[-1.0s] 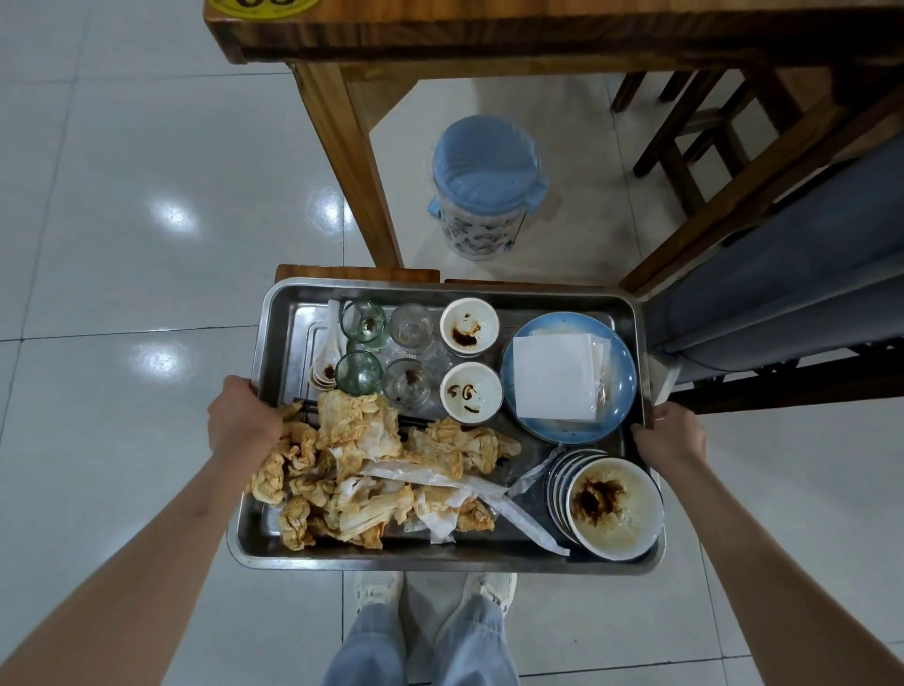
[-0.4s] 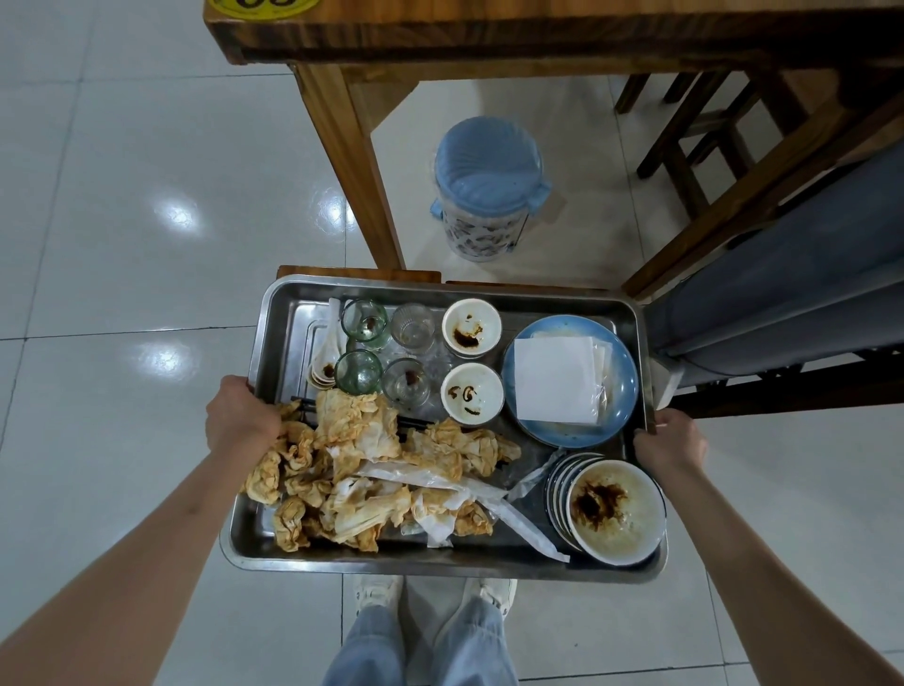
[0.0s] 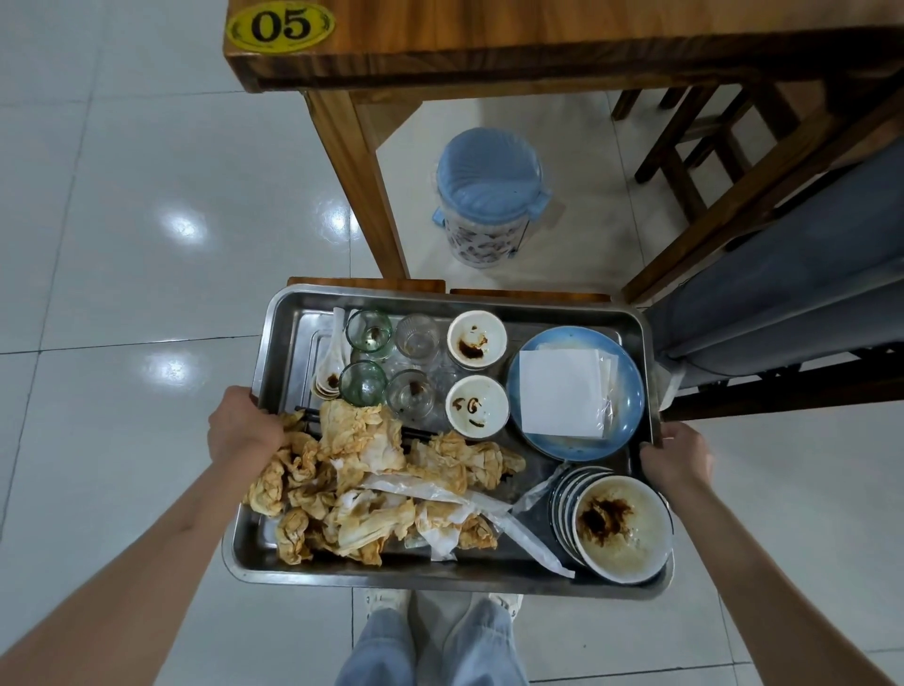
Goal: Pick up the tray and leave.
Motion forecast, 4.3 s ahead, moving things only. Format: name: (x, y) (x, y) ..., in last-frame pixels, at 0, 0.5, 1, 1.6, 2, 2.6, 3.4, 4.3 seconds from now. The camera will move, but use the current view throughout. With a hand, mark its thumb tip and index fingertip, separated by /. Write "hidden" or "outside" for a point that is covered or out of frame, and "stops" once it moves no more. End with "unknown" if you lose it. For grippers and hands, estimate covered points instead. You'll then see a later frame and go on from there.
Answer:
steel tray loaded with dirty dishes and napkins: (455, 434) (459, 447) (512, 486) (682, 660) outside hidden hidden hidden
left hand: (267, 421)/(263, 408) (231, 418)/(222, 409) (152, 392)/(161, 388) (94, 392)/(106, 383) (194, 421)/(225, 362) outside unknown
right hand: (651, 450)/(648, 442) (702, 473)/(697, 464) outside outside unknown

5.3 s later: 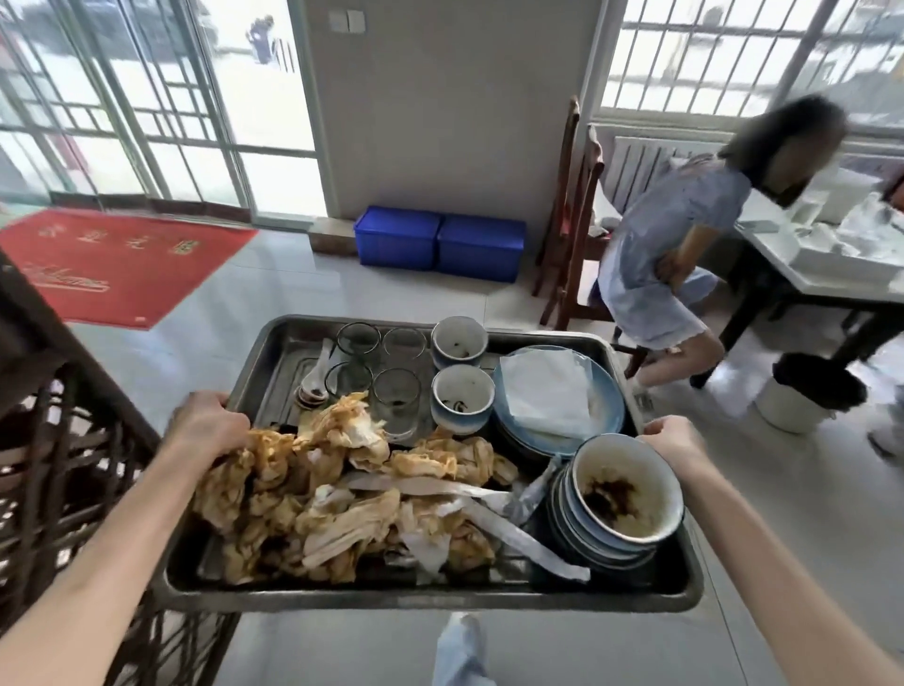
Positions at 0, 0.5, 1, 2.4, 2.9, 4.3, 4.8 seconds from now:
steel tray loaded with dirty dishes and napkins: (431, 453) (424, 261) (430, 185) (477, 175) (478, 211) (477, 231) (477, 232)
left hand: (239, 432)/(248, 419) (312, 249)/(312, 243) (356, 172)/(359, 168) (433, 166)/(435, 164) (439, 202)/(442, 201) (442, 222)/(443, 222) (442, 222)/(443, 222)
right hand: (638, 453)/(638, 455) (539, 254)/(541, 251) (512, 185)/(510, 183) (524, 177)/(523, 176) (520, 213)/(519, 212) (516, 233)/(517, 228) (515, 233)/(517, 233)

